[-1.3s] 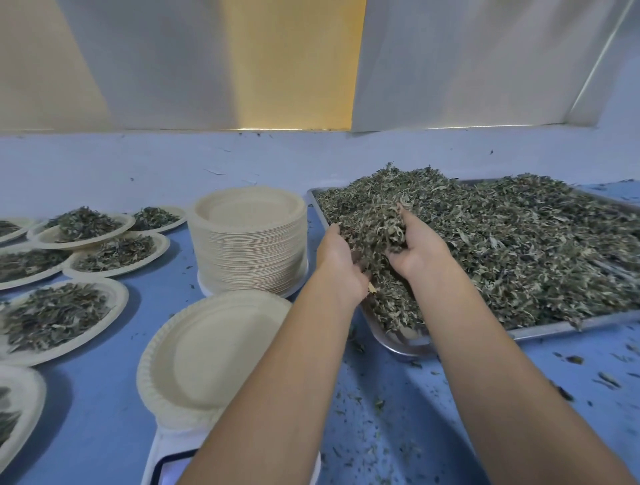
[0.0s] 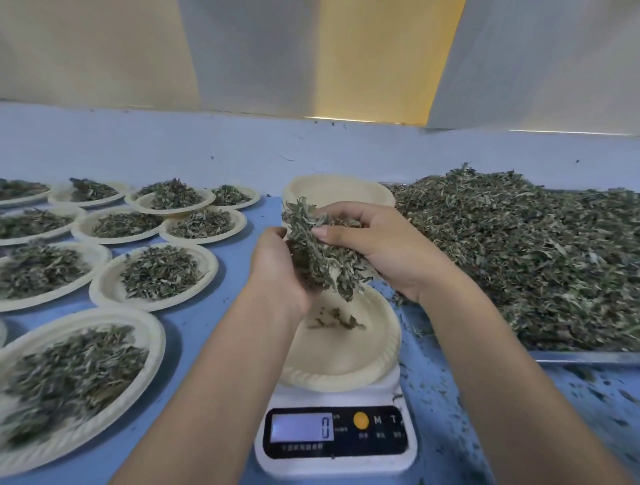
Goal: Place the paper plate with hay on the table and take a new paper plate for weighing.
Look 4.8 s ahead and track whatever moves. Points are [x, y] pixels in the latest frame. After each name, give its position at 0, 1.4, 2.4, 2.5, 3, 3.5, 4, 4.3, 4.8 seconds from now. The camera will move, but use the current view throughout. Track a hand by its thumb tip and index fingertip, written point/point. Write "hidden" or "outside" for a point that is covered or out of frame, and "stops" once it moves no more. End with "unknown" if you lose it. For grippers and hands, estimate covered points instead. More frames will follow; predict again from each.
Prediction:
bunch of dried hay leaves: [322, 250] [330, 297] [316, 314] [316, 314] [320, 307] stops
left hand: [294, 230]/[329, 219] [256, 224]/[281, 234] [254, 222]/[271, 230] [252, 217]/[266, 227] [272, 216]/[292, 220] [290, 212]/[318, 214] [293, 220]/[312, 225] [313, 209]/[320, 223] [313, 257]/[320, 238]
right hand: [311, 232]/[308, 218] [309, 299]/[312, 268] [298, 299]/[301, 298] [298, 298]/[301, 296] [298, 238]/[302, 233] [295, 253]/[302, 236] [306, 255]/[308, 245] [315, 246]/[316, 237] [324, 241]/[324, 236]

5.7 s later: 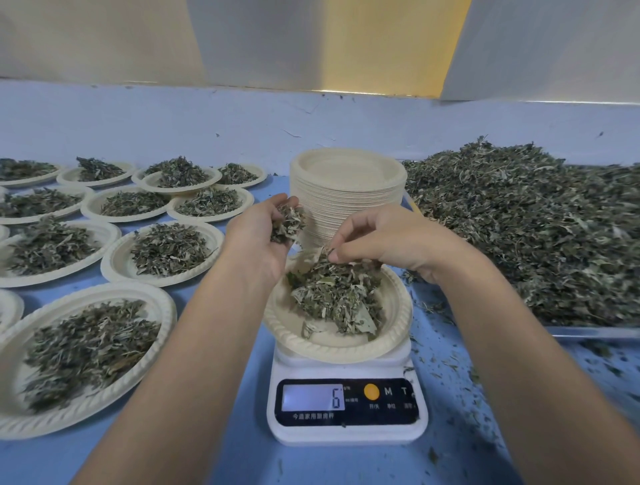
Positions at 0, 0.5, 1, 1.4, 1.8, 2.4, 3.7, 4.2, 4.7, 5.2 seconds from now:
left hand: [281, 224]/[292, 198] [282, 220]/[290, 193] [303, 194]/[321, 191] [323, 192]/[332, 191] [328, 198]/[339, 181] [292, 196]/[299, 178] [324, 207]/[341, 184] [292, 211]/[300, 183] [292, 213]/[299, 186] [297, 211]/[306, 182]
right hand: [326, 261]/[329, 254] [325, 222]/[330, 238] [308, 224]/[312, 205] [317, 212]/[320, 201] [331, 202]/[327, 192] [327, 215]/[325, 207] [324, 214]/[327, 202] [336, 214]/[336, 206] [323, 221]/[333, 227] [327, 211]/[337, 218]

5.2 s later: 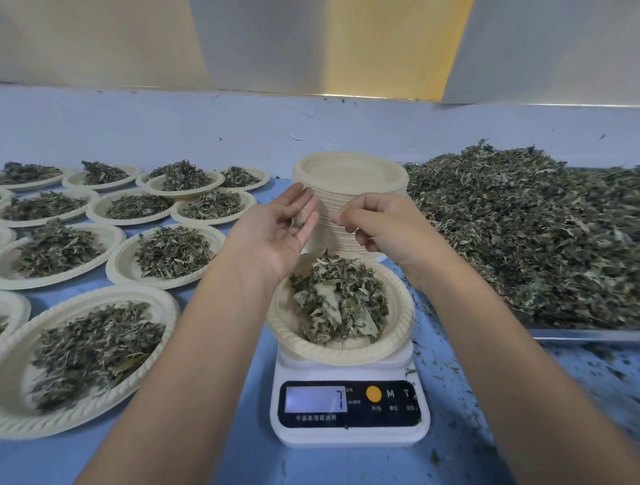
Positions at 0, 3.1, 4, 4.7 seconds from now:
beige paper plate: [341, 308] [341, 308] [298, 285] [125, 195]
bunch of dried hay leaves: [339, 298] [339, 298] [301, 276] [128, 189]
left hand: [300, 214]/[309, 185] [338, 180]/[363, 167] [262, 244]/[274, 236] [87, 189]/[60, 189]
right hand: [330, 214]/[340, 221] [400, 226]/[382, 219] [354, 223]/[333, 218] [189, 186]/[182, 187]

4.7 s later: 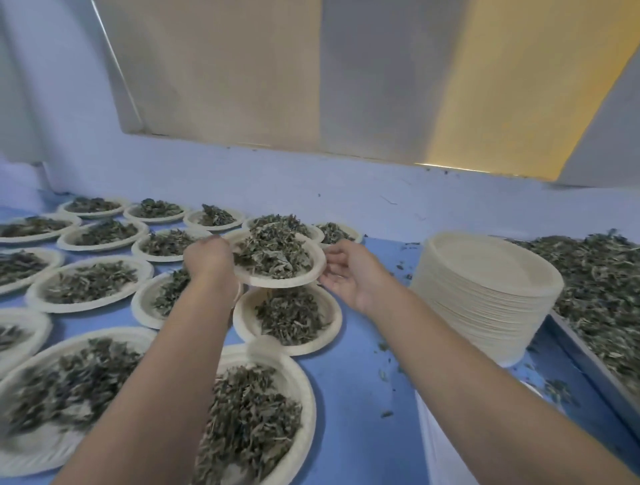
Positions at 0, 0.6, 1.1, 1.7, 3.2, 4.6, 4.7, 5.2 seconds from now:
beige paper plate: [272, 258] [261, 267] [256, 267] stops
bunch of dried hay leaves: [272, 251] [262, 262] stops
beige paper plate: [492, 263] [492, 263] [492, 263] [492, 263] [492, 263] [499, 262] [500, 263] [505, 255]
left hand: [233, 244]/[208, 240] [220, 247]/[221, 252] [222, 243]/[223, 248] [365, 241]/[381, 235] [434, 272]/[454, 262] [434, 280]/[450, 272] [448, 281]/[466, 274] [479, 274]/[499, 284]
right hand: [323, 254]/[318, 255] [300, 262]/[301, 260] [301, 263]/[304, 262] [423, 246]/[415, 235] [493, 282]/[473, 278] [490, 271]/[469, 262] [493, 271]/[472, 262] [502, 258]/[479, 246]

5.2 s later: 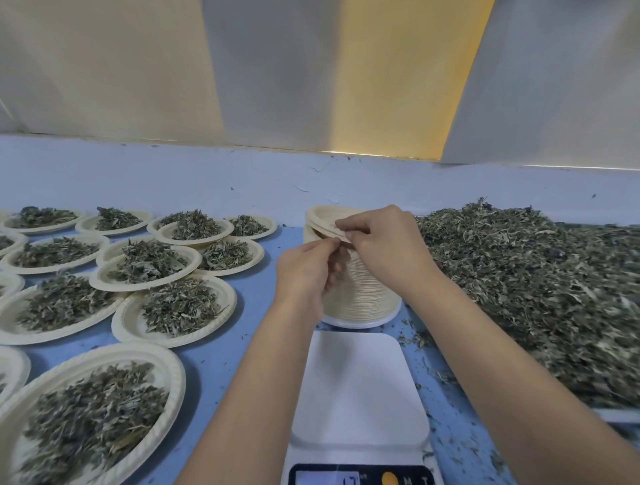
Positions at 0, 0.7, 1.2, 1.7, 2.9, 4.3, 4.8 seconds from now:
beige paper plate: [360, 224] [353, 233] [364, 298] [353, 376] [355, 381] stops
left hand: [338, 243]/[346, 249] [298, 241]/[301, 251] [293, 260]/[288, 270] [292, 347]/[284, 359] [480, 292]/[490, 311] [475, 240]/[490, 260] [473, 247]/[489, 266]
right hand: [355, 226]/[338, 219] [338, 257]/[321, 242] [415, 265]/[415, 253] [393, 335]/[396, 338] [513, 356]/[522, 387] [445, 287]/[447, 282] [445, 297]/[450, 291]

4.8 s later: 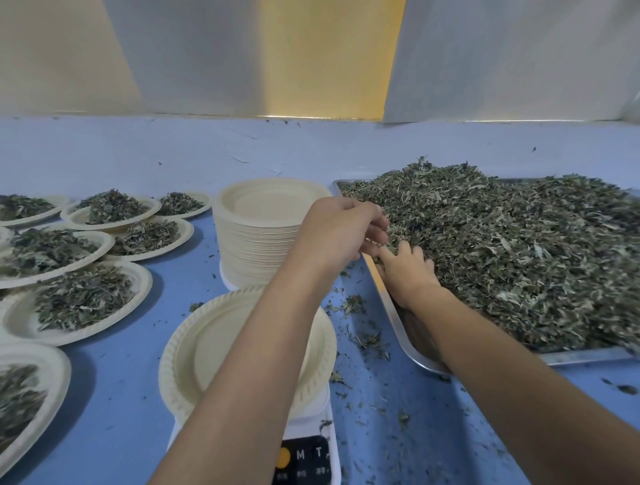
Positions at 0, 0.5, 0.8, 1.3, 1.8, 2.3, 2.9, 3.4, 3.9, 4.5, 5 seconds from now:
bunch of dried hay leaves: hidden [407, 259] [418, 251] [361, 189] [249, 251] [240, 295] [242, 311] [247, 310] [245, 330] [251, 332] [252, 334]
left hand: [377, 205]/[390, 224] [349, 226]/[369, 222] [364, 242]/[375, 250] [313, 228]/[351, 215] [203, 242]/[251, 236] [203, 223]/[241, 239] [203, 251]/[206, 267] [175, 253]/[170, 265] [176, 249]/[157, 261] [183, 248]/[163, 261] [196, 240]/[190, 252]
right hand: [379, 261]/[385, 254] [429, 233]/[420, 236] [443, 225]/[422, 229] [374, 168]/[352, 172] [252, 219]/[232, 226] [222, 284]/[208, 265] [198, 295]/[205, 269] [230, 288]/[230, 271] [218, 286]/[227, 293] [235, 259]/[239, 246] [215, 280]/[219, 270]

